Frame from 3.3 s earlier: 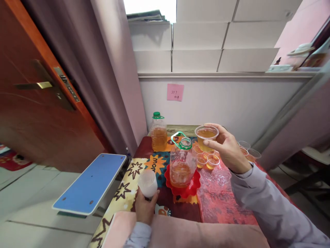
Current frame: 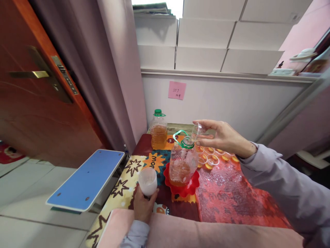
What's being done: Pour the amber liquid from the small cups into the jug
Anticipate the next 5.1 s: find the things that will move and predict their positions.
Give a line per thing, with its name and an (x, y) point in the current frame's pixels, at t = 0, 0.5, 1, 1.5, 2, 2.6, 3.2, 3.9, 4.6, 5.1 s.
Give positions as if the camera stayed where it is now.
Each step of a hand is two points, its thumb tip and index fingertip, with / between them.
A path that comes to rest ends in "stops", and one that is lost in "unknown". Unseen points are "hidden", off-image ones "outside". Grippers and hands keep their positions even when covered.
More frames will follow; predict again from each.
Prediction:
stack of empty plastic cups: (148, 182) (148, 182) (148, 182) (154, 183) (163, 190) (165, 192) (149, 179) (150, 178) (153, 179) (154, 180)
small clear plastic cup: (203, 134) (203, 132) (199, 132) (205, 127) (180, 178) (168, 195) hidden hidden hidden hidden
small clear plastic cup: (211, 162) (211, 162) (211, 162) (211, 162) (211, 162) (211, 162) (213, 162) (217, 158) (214, 156) (211, 154)
left hand: (157, 188)/(149, 186) (157, 188)/(148, 185) (157, 188)/(149, 186) (160, 192)/(151, 188) (164, 197)/(156, 186) (166, 198)/(156, 188) (159, 187)/(149, 187) (160, 187)/(149, 186) (162, 189)/(152, 187) (163, 190)/(153, 187)
right hand: (196, 142)/(191, 124) (195, 140)/(190, 124) (193, 141)/(187, 125) (198, 138)/(201, 117) (175, 191)/(182, 162) (173, 204)/(174, 177) (209, 164)/(217, 158) (211, 160)/(216, 152) (211, 158)/(209, 148) (211, 157)/(207, 147)

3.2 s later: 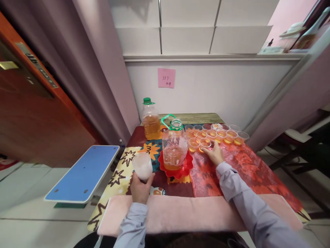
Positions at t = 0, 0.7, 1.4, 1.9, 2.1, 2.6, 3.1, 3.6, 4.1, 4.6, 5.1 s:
stack of empty plastic cups: (142, 167) (143, 166) (147, 167) (148, 167) (149, 167) (159, 172) (162, 176) (139, 166) stops
small clear plastic cup: (205, 145) (208, 141) (205, 139) (202, 138) (202, 137) (208, 151) (163, 177) hidden hidden hidden hidden
small clear plastic cup: (194, 145) (194, 145) (194, 145) (194, 145) (194, 145) (194, 145) (194, 145) (194, 145) (194, 144) (199, 143) (204, 129)
left hand: (153, 172)/(143, 174) (154, 172)/(144, 173) (156, 174)/(147, 174) (157, 175)/(147, 174) (157, 175)/(148, 174) (158, 179)/(150, 170) (161, 181)/(154, 172) (150, 173)/(140, 175) stops
right hand: (201, 147)/(209, 141) (202, 143)/(207, 136) (202, 142)/(201, 132) (202, 141)/(198, 132) (202, 141)/(196, 133) (203, 158)/(210, 138) (165, 186)/(166, 162) (205, 147)/(211, 138) (189, 146)/(197, 140) (194, 144)/(201, 139) (198, 131)/(204, 120)

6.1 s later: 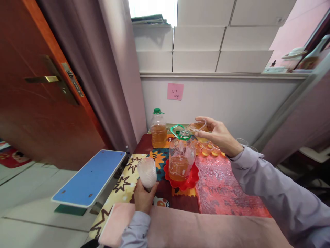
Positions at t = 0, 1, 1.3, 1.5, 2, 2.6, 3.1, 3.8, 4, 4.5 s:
stack of empty plastic cups: (147, 173) (148, 173) (148, 173) (148, 173) (148, 173) (149, 174) (149, 174) (157, 178) (162, 179) (163, 180)
small clear plastic cup: (200, 128) (200, 126) (199, 125) (198, 125) (197, 125) (195, 126) (191, 126) (197, 142) (177, 163) (164, 178)
left hand: (157, 181)/(148, 182) (157, 181)/(148, 182) (157, 181)/(148, 182) (157, 181)/(148, 182) (157, 181)/(148, 183) (157, 182)/(148, 182) (157, 182)/(148, 183) (162, 186)/(153, 181) (163, 189)/(154, 180) (164, 189)/(156, 179)
right hand: (193, 133)/(194, 120) (195, 132)/(191, 116) (194, 132)/(190, 116) (194, 131)/(190, 115) (193, 131)/(187, 114) (195, 130)/(185, 115) (194, 130)/(182, 116) (192, 146)/(204, 119) (173, 174)/(179, 147) (165, 184)/(164, 162)

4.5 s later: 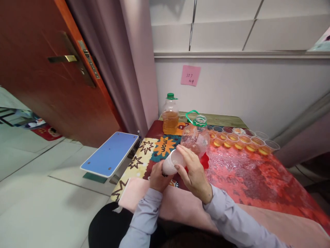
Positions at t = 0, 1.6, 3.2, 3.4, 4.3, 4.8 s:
stack of empty plastic cups: (173, 163) (157, 152) stops
small clear plastic cup: (264, 150) (264, 149) (218, 154) stops
small clear plastic cup: (251, 147) hidden (264, 147) (247, 148) (231, 148) (230, 146)
left hand: (173, 171)/(166, 162) (169, 162)/(159, 163) (169, 163)/(159, 163) (170, 163)/(160, 162) (170, 164)/(158, 160) (170, 164)/(158, 160)
right hand: (177, 165)/(177, 146) (255, 148)/(265, 148) (257, 146)/(263, 145) (242, 149)/(247, 142) (231, 151)/(228, 139) (232, 151)/(225, 138)

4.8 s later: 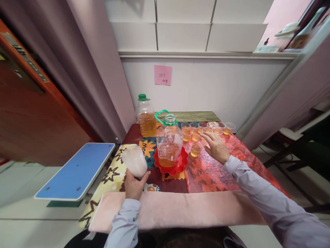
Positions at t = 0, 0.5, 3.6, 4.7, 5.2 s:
stack of empty plastic cups: (135, 161) (138, 164) (141, 132) stops
left hand: (149, 171)/(136, 169) (149, 172)/(138, 170) (149, 146)/(140, 140) (148, 147)/(143, 142) (150, 146)/(145, 144)
right hand: (207, 145)/(199, 135) (203, 146)/(207, 134) unknown

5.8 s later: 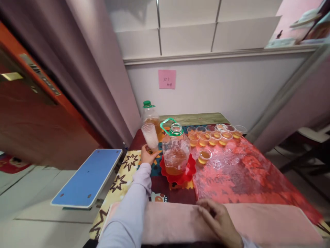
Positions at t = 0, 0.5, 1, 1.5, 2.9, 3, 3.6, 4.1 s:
small clear plastic cup: (204, 157) (205, 157) (207, 155) (205, 123) (193, 118) (193, 118) (192, 117) (190, 117)
left hand: (158, 152)/(149, 146) (152, 167)/(149, 174) (151, 167)/(149, 178) stops
right hand: (202, 206)/(199, 206) (201, 159)/(209, 150) (201, 154)/(207, 150) (198, 122)/(201, 113) (188, 124)/(181, 107) (189, 123)/(181, 107) (192, 124)/(179, 107) (191, 123)/(177, 107)

